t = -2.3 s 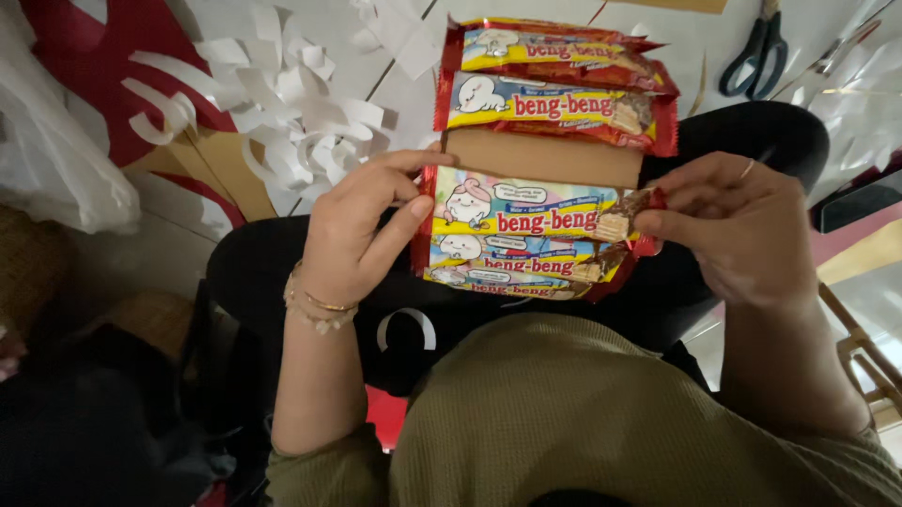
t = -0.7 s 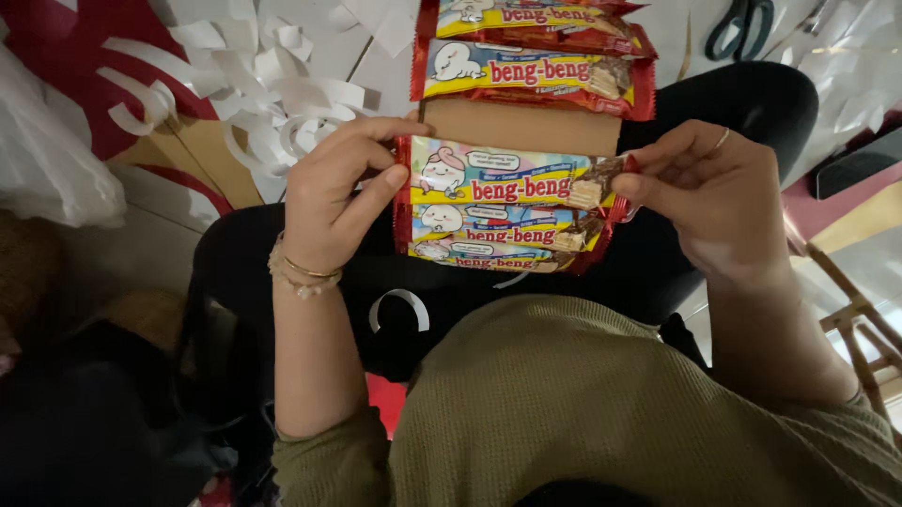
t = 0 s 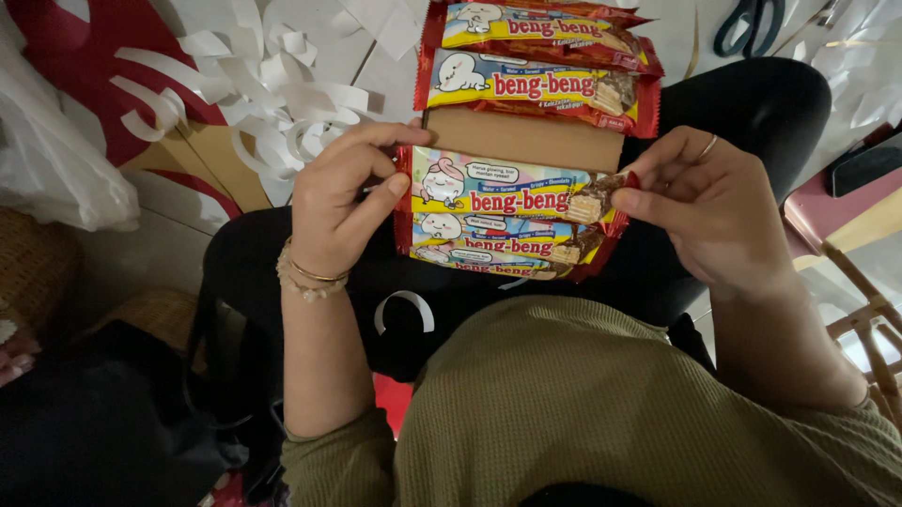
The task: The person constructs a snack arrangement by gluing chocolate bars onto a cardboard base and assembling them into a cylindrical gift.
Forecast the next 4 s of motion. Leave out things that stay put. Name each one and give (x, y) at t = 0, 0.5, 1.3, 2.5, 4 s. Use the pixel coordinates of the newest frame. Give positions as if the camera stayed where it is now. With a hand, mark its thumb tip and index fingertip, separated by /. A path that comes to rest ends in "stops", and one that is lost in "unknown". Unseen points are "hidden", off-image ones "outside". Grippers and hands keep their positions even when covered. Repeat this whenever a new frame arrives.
cardboard cylinder covered with chocolate bars: (527, 138) (525, 141) (530, 148) (524, 155) (529, 119)
beng-beng bar with pink cartoon: (514, 190) (514, 190) (535, 187) (517, 184) (517, 184)
beng-beng bar with blue wrapper: hidden hidden hidden (544, 106) (535, 127)
left hand: (401, 180)/(394, 196) (441, 209)/(418, 166) (495, 186)/(504, 151) (395, 102)/(405, 108) (423, 118)/(379, 91)

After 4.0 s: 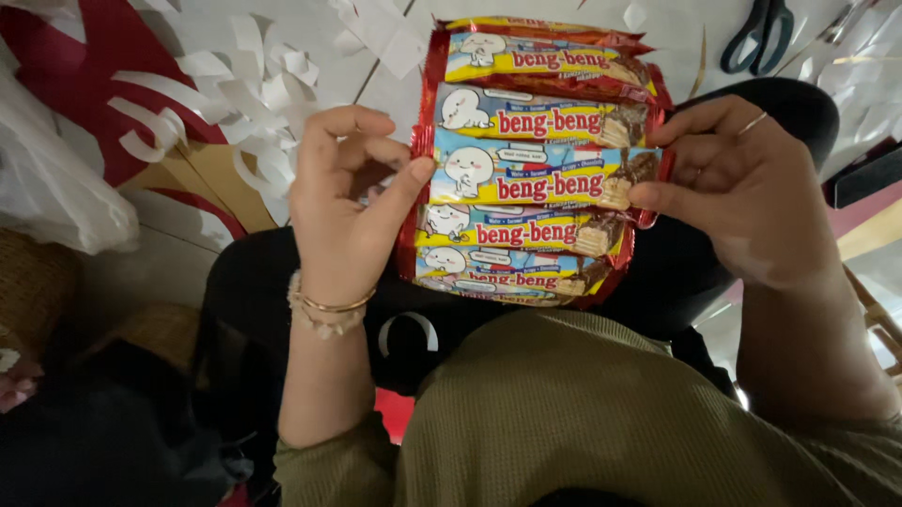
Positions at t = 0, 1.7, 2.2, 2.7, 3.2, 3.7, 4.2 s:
cardboard cylinder covered with chocolate bars: (533, 162) (539, 219) (540, 215) (539, 188) (554, 171) (555, 164) (569, 169)
beng-beng bar with pink cartoon: (521, 230) (551, 229) (533, 255) stops
beng-beng bar with blue wrapper: (538, 175) hidden (874, 81) (546, 193) (561, 206) (557, 209) (566, 219)
left hand: (427, 169)/(382, 144) (530, 292)/(560, 244) (547, 318)/(555, 269) (541, 295)/(553, 265) (461, 234)/(440, 214) (451, 212)/(440, 223) (463, 214)/(451, 236)
right hand: (639, 204)/(664, 149) outside outside (655, 207)/(673, 188) (658, 207)/(678, 189) (652, 222)/(668, 206) (635, 240)/(667, 221)

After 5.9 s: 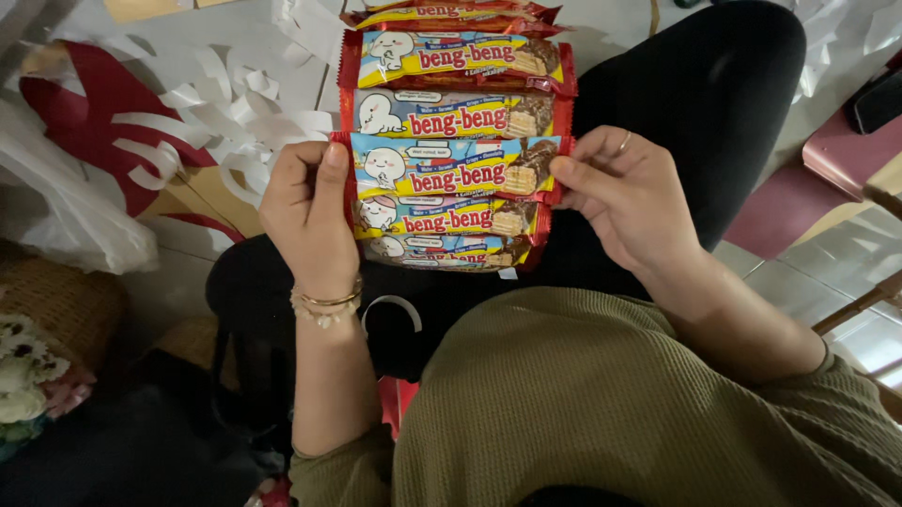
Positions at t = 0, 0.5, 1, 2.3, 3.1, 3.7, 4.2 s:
cardboard cylinder covered with chocolate bars: (454, 135) (455, 143) (457, 163) (451, 223) (414, 183) outside (252, 49)
beng-beng bar with pink cartoon: (448, 218) (448, 218) (448, 218) (461, 239) (392, 218) hidden hidden
beng-beng bar with blue wrapper: (451, 166) (449, 168) (456, 174) (451, 199) (367, 159) hidden hidden
left hand: (335, 149)/(346, 171) (335, 155)/(352, 173) (354, 164)/(357, 189) (475, 248)/(434, 181) (307, 224)/(257, 126) (323, 37)/(321, 5) (185, 107)/(301, 122)
right hand: (559, 166)/(567, 170) (549, 160)/(557, 169) (562, 166)/(564, 169) (542, 197)/(574, 184) (404, 225)/(435, 138) (267, 104)/(311, 11) (372, 225)/(399, 44)

